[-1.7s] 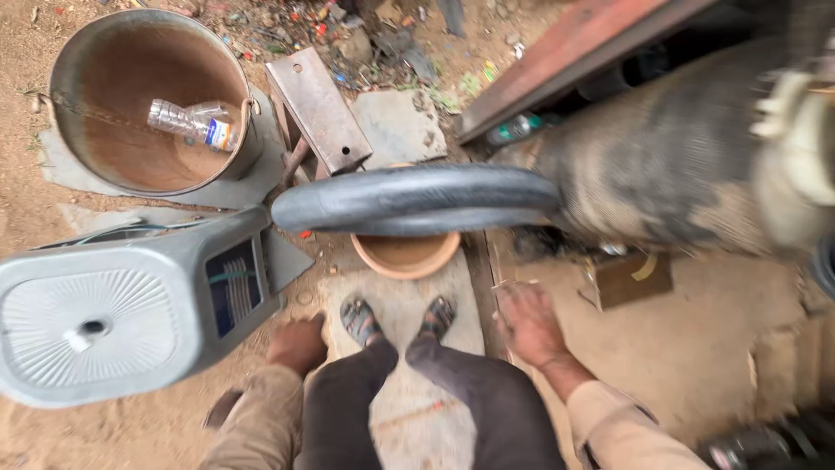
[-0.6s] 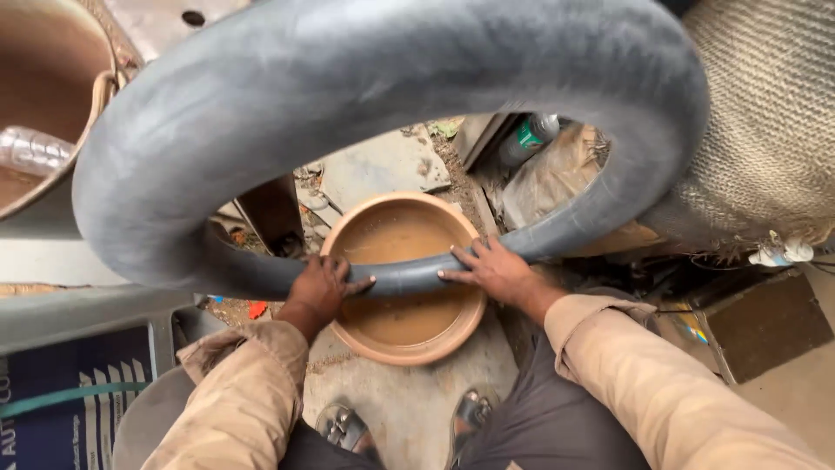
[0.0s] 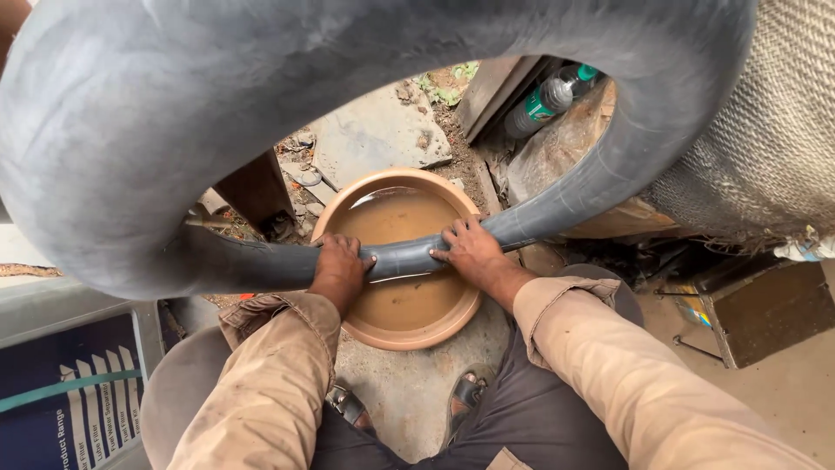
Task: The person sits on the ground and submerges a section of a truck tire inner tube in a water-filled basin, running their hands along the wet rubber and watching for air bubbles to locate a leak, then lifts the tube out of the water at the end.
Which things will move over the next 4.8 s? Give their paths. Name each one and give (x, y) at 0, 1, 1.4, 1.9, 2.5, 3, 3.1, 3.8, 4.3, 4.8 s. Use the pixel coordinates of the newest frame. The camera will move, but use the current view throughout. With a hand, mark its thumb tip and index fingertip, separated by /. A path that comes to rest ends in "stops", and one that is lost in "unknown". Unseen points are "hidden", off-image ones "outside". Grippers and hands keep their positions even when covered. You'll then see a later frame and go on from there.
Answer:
black rubber inner tube: (402, 258) (396, 258) (395, 257) (396, 257) (399, 254) (402, 252) (401, 250) (352, 250) (375, 262) (381, 252)
small brown metal stool: (770, 313) (770, 313) (770, 313) (770, 313) (770, 313) (770, 313) (770, 313) (770, 313) (770, 313) (797, 357)
left hand: (356, 271)/(372, 258) (357, 279)/(361, 256) (355, 278)/(361, 256) (353, 272)/(360, 255) (358, 265)/(362, 255) (357, 261)/(364, 253) (356, 260)/(364, 253) (275, 271)/(275, 258) (307, 302)/(330, 269) (316, 302)/(336, 257)
right hand: (455, 257)/(433, 254) (444, 260)/(433, 251) (446, 260)/(431, 250) (448, 260)/(431, 248) (446, 256)/(432, 248) (452, 252)/(435, 247) (451, 249)/(433, 245) (665, 301)/(632, 278) (688, 333)/(667, 316) (735, 403)/(738, 402)

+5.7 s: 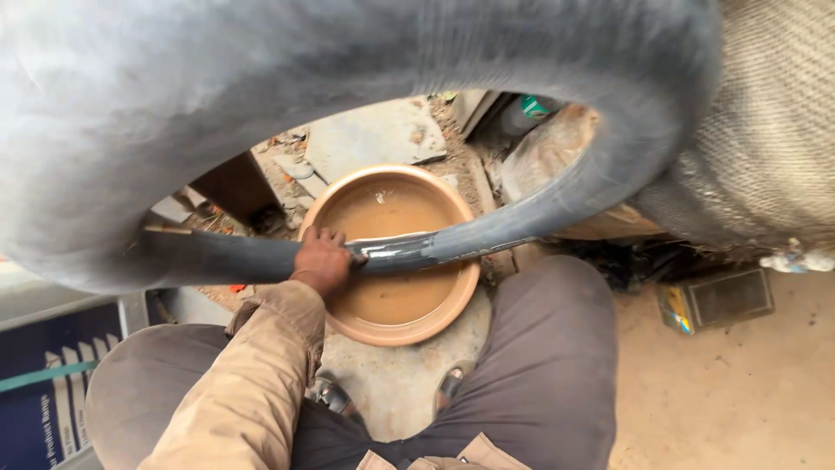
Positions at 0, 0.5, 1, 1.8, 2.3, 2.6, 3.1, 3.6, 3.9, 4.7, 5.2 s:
black rubber inner tube: (402, 252) (416, 255) (390, 269) (429, 265) (407, 265) (408, 262) (406, 259) (399, 256) stops
left hand: (340, 263)/(358, 261) (347, 264)/(373, 260) (297, 268)/(303, 256) (380, 291)/(422, 276) (328, 288)/(368, 270) (339, 279)/(377, 270) (351, 275)/(372, 262) (356, 270)/(368, 261) (352, 272)/(366, 261) stops
right hand: (593, 264)/(598, 253) (616, 291)/(621, 277) (614, 278)/(617, 244) (489, 235)/(484, 227) (486, 269)/(441, 260) (479, 260)/(442, 257) (457, 256)/(435, 251) (442, 256)/(432, 249) stops

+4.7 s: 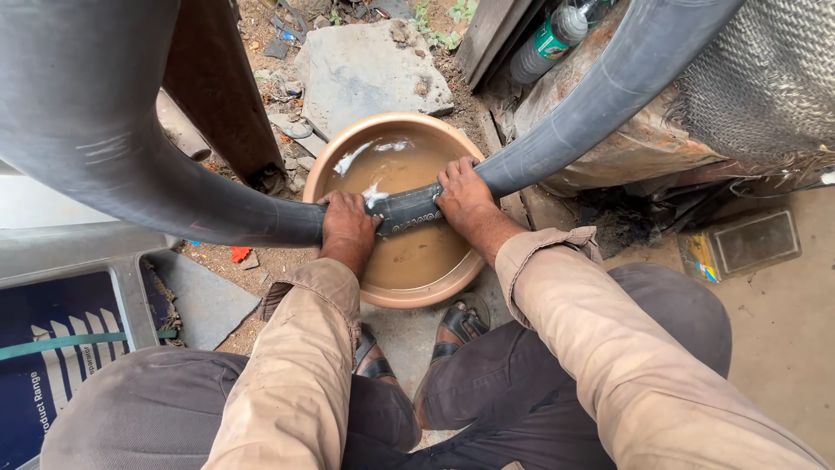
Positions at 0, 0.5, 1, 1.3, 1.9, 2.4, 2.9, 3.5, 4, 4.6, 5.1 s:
black rubber inner tube: (407, 210) (407, 211) (406, 212) (408, 211) (407, 213) (409, 210) (398, 226) (418, 212) (414, 210) (404, 216) (403, 216)
left hand: (365, 229)/(376, 217) (365, 234)/(372, 220) (365, 231)/(376, 219) (363, 236)/(377, 219) (371, 228)/(374, 220) (360, 230)/(377, 218) (312, 247)/(295, 241) (351, 242)/(380, 223) (364, 234)/(373, 224) (368, 242)/(358, 226) (366, 243)/(358, 223)
right hand: (454, 207)/(450, 200) (455, 209)/(449, 200) (457, 210)/(452, 201) (458, 209)/(451, 203) (456, 210)/(449, 204) (454, 208)/(443, 206) (460, 207)/(450, 180) (472, 196)/(484, 164) (452, 199)/(461, 164) (441, 184)/(445, 175) (442, 186)/(447, 176)

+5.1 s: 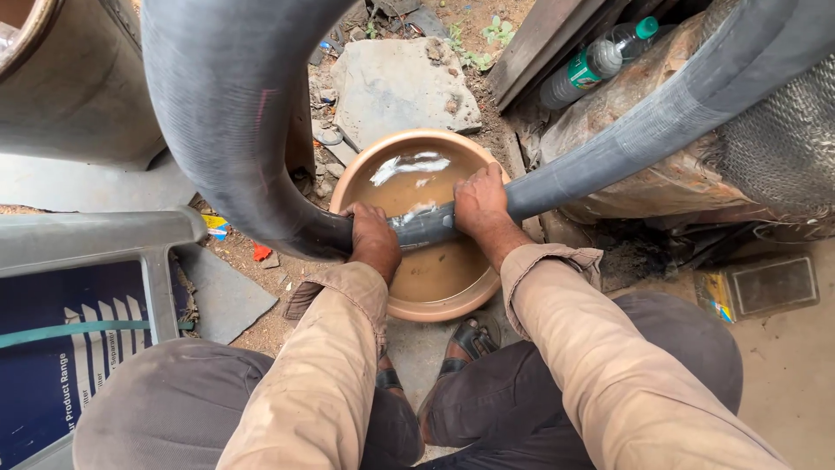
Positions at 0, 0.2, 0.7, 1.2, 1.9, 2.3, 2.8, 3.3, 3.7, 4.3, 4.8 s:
black rubber inner tube: (423, 227) (424, 228) (424, 227) (424, 228) (424, 228) (419, 228) (407, 235) (437, 221) (440, 218) (428, 225) (423, 227)
left hand: (384, 251)/(377, 231) (383, 256)/(378, 232) (384, 251)/(378, 230) (380, 251)/(377, 230) (383, 243)/(380, 229) (357, 259)/(360, 238) (304, 247)/(291, 233) (364, 260)/(394, 237) (375, 246)/(401, 232) (386, 243)/(385, 235) (386, 245)/(380, 233)
right hand: (464, 201)/(469, 191) (464, 201)/(468, 189) (466, 200)/(469, 187) (467, 202)/(470, 191) (470, 202)/(471, 188) (470, 207)/(473, 190) (455, 224)/(471, 192) (488, 206)/(506, 167) (481, 207)/(499, 169) (462, 209)/(473, 181) (464, 195)/(472, 183)

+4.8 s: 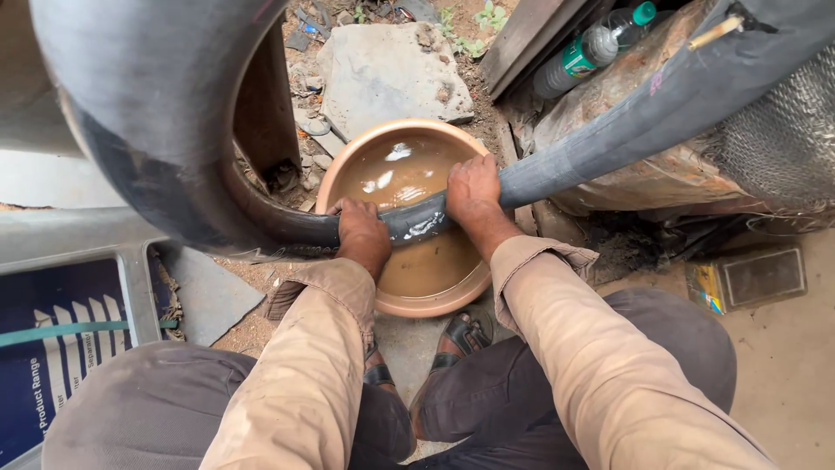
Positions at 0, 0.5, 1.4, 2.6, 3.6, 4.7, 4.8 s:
black rubber inner tube: (415, 221) (414, 217) (415, 217) (458, 208) (459, 222) (431, 226) (431, 226)
left hand: (377, 239)/(371, 226) (370, 244)/(364, 226) (368, 242)/(368, 225) (414, 231)/(407, 220) (380, 265)/(409, 236) (384, 244)/(376, 230) (386, 244)/(377, 229)
right hand: (457, 187)/(465, 175) (457, 190)/(465, 174) (459, 193)/(469, 175) (495, 199)/(502, 174) (515, 200)/(535, 153) (477, 195)/(488, 174) (476, 197)/(485, 181)

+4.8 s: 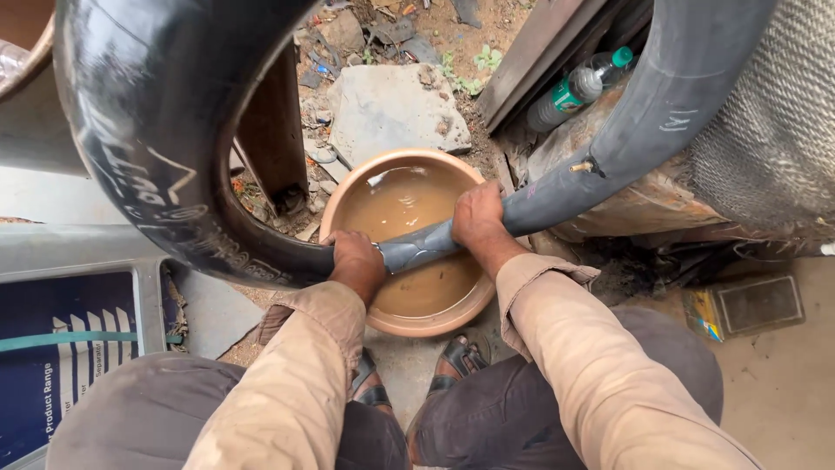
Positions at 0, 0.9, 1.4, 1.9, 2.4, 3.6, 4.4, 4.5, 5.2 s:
black rubber inner tube: (419, 247) (418, 246) (417, 245) (416, 245) (416, 244) (375, 261) (426, 244) (425, 243) (413, 248)
left hand: (374, 264)/(366, 249) (366, 278)/(367, 256) (360, 279)/(363, 257) (357, 278)/(363, 257) (365, 268)/(364, 253) (325, 278)/(313, 260) (364, 276)/(389, 255) (363, 278)/(387, 252) (382, 260)/(372, 253)
right hand: (464, 219)/(473, 204) (463, 213)/(471, 206) (464, 211)/(473, 205) (464, 212)/(474, 204) (464, 210)/(473, 202) (404, 252)/(426, 236) (462, 231)/(480, 190) (459, 232)/(479, 199) (443, 234)/(456, 207)

